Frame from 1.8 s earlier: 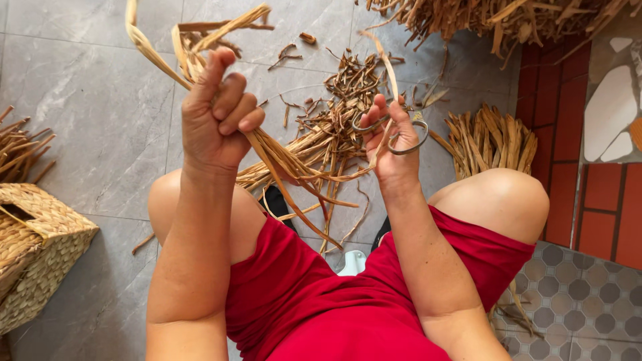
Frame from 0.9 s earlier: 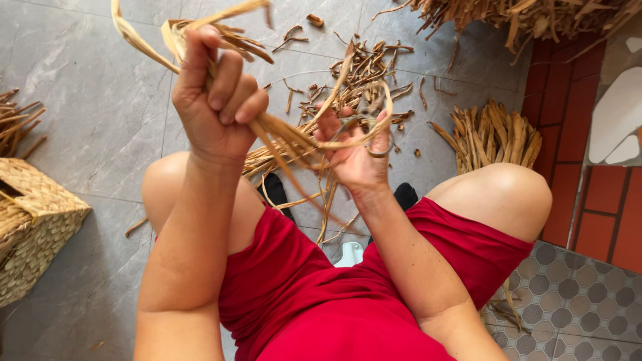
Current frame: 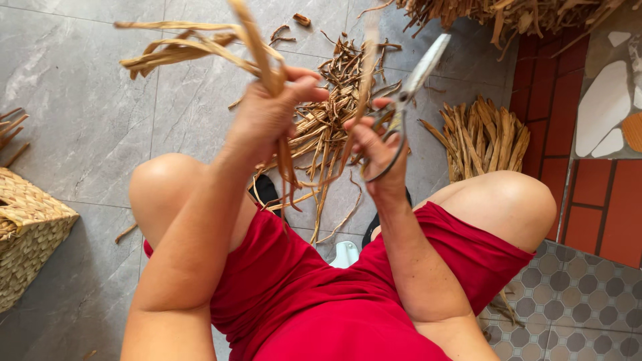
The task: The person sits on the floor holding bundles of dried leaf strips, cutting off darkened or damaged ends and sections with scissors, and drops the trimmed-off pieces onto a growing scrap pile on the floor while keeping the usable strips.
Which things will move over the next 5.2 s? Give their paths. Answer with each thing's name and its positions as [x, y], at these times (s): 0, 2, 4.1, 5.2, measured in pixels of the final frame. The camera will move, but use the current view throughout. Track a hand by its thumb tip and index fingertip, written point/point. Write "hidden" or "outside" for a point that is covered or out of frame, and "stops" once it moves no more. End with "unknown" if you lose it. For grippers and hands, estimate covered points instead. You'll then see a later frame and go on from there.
metal scissors: [403, 98] [321, 183] [317, 139] [367, 115]
bundle of long dried leaf strips: [273, 95] hidden hidden [119, 60]
right hand: [361, 127]/[375, 105] [322, 196]/[310, 195] [322, 140]/[304, 134] [359, 127]/[352, 125]

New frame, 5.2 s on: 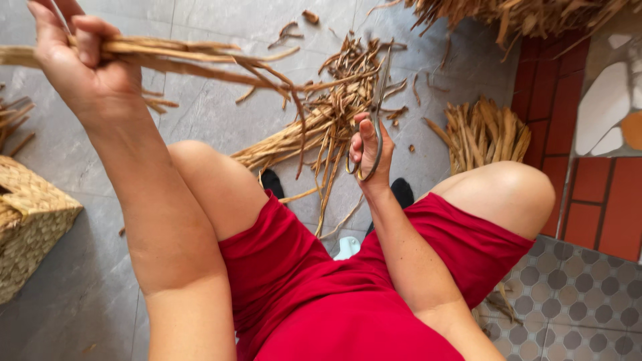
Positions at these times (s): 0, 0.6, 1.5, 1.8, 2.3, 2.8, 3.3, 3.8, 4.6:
metal scissors: [375, 112] [346, 54] [567, 141] [576, 279] [512, 277] [592, 218] [468, 97] [423, 37] [399, 51]
bundle of long dried leaf strips: [130, 52] [310, 60] [407, 46] [554, 182] [496, 196] hidden hidden hidden hidden
small bundle of dried leaf strips: hidden hidden hidden hidden hidden [264, 152] [243, 96] [298, 37] [353, 56]
left hand: [28, 4]/outside [312, 26]/[332, 11] outside [567, 119]/[548, 110] [329, 71]/[326, 65] [295, 141]/[287, 123] [283, 102]/[268, 102] [316, 45]/[314, 44] [370, 62]/[387, 48]
right hand: [368, 123]/[359, 122] [340, 100]/[362, 56] [560, 161]/[579, 131] [557, 287]/[577, 266] [495, 266]/[515, 265] [564, 220]/[582, 209] [449, 129]/[462, 84] [396, 58]/[398, 48] [367, 87]/[386, 57]

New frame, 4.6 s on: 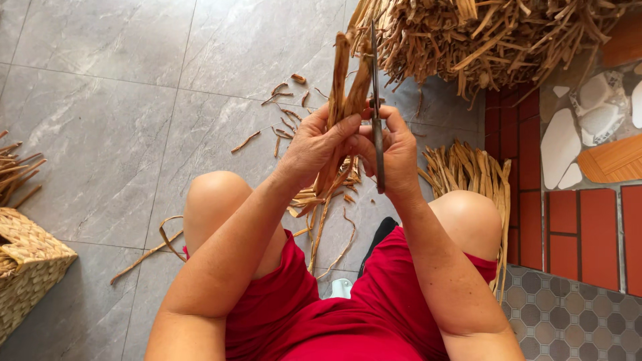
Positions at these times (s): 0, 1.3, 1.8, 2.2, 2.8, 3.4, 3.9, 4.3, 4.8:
metal scissors: [376, 110] [384, 137] [387, 136] [382, 139] [365, 148] [349, 158] [351, 145] [358, 140] [357, 136]
small bundle of dried leaf strips: [338, 115] [304, 104] [305, 114] [302, 120] [295, 117] [301, 108] [302, 106] [313, 111] [318, 118]
left hand: [352, 120]/[366, 108] [322, 122]/[323, 105] [317, 123]/[328, 129] [319, 132]/[324, 122] [300, 107]/[321, 104] [314, 109]/[313, 95] [318, 109]/[310, 99] [320, 110]/[319, 98] [330, 118]/[334, 109]
right hand: [352, 139]/[366, 115] [372, 163]/[375, 139] [372, 168]/[377, 130] [369, 172]/[372, 143] [349, 181]/[358, 153] [331, 183]/[344, 154] [330, 170]/[345, 145] [336, 163]/[350, 138] [332, 160]/[348, 136]

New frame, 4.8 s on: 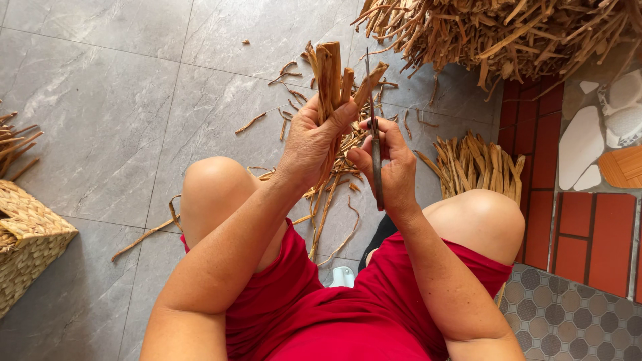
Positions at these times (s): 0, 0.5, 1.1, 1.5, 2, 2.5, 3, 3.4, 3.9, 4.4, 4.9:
metal scissors: [374, 126] [379, 123] [433, 111] [454, 102] [464, 104] [402, 135] [395, 140] [415, 121] [441, 103] [438, 105] [437, 107]
small bundle of dried leaf strips: [334, 105] [334, 106] [372, 120] [353, 127] [367, 132] [324, 115] [323, 115] [325, 117] [343, 128] [352, 124] [356, 125]
left hand: [347, 106]/[351, 96] [347, 107]/[349, 103] [385, 143]/[378, 104] [372, 129]/[365, 123] [381, 153]/[377, 139] [342, 111]/[352, 109] [344, 118]/[350, 118] [350, 125]/[354, 117] [367, 140]/[377, 133] [376, 146]/[374, 139] [380, 145]/[378, 135]
right hand: [346, 152]/[364, 126] [359, 146]/[366, 136] [382, 128]/[409, 105] [409, 125]/[423, 99] [408, 127]/[429, 93] [380, 172]/[393, 126] [380, 176]/[384, 142] [384, 147]/[401, 118] [399, 129]/[417, 96] [394, 136]/[416, 97] [389, 134]/[416, 100]

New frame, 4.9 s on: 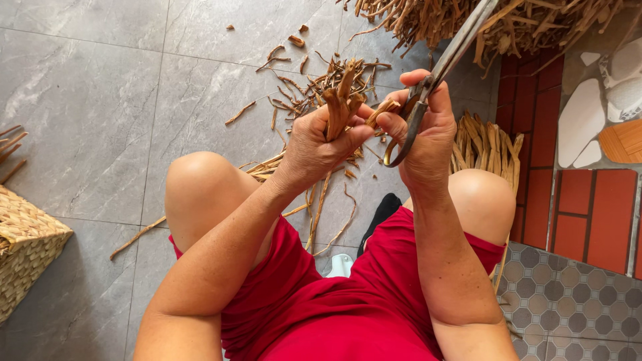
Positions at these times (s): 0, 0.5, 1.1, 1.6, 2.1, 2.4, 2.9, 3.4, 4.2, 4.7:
metal scissors: [427, 86] [375, 115] [360, 118] [371, 117] [406, 103] [431, 92] [383, 126] [402, 111] [432, 114] [386, 107]
small bundle of dried leaf strips: [343, 110] [310, 103] [319, 104] [324, 108] [355, 116] [342, 113] [312, 101] [321, 98] [350, 131] [357, 127]
left hand: [369, 130]/[367, 120] [331, 95]/[339, 84] [336, 97]/[345, 93] [343, 101]/[349, 101] [371, 132]/[358, 110] [372, 132]/[366, 116] [341, 110]/[335, 103] [345, 108]/[345, 103] [369, 154]/[378, 142] [369, 149]/[375, 114]
right hand: [378, 118]/[405, 80] [344, 154]/[371, 107] [330, 153]/[360, 111] [348, 141]/[362, 119] [365, 120]/[392, 95] [388, 119]/[404, 92] [366, 161]/[375, 127] [371, 132]/[388, 105] [389, 145]/[414, 108] [354, 127]/[379, 94]

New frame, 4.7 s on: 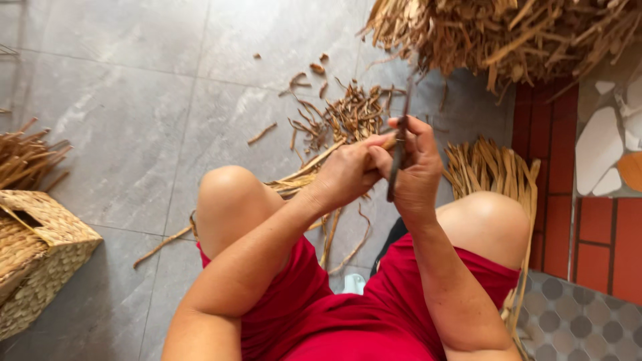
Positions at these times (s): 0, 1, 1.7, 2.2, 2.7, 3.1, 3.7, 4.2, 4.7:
metal scissors: [401, 132] [496, 149] [365, 183] [379, 188] [395, 141] [401, 143] [378, 162] [386, 155] [376, 162]
small bundle of dried leaf strips: [373, 150] [378, 136] [290, 89] [261, 96] [287, 108] [295, 109] [294, 110] [299, 117] [303, 122]
left hand: [385, 171]/[391, 139] [355, 110]/[383, 111] [248, 2]/outside [253, 26]/[267, 20] [315, 100]/[331, 104] [326, 101]/[338, 105] [323, 106]/[333, 106] [326, 121]/[340, 120] [326, 119]/[339, 136]
right hand: [370, 150]/[394, 120] [438, 153]/[478, 138] [368, 202]/[365, 175] [373, 207]/[378, 173] [393, 169]/[384, 144] [389, 169]/[388, 154] [367, 190]/[370, 164] [372, 182]/[375, 162] [370, 192]/[368, 166]

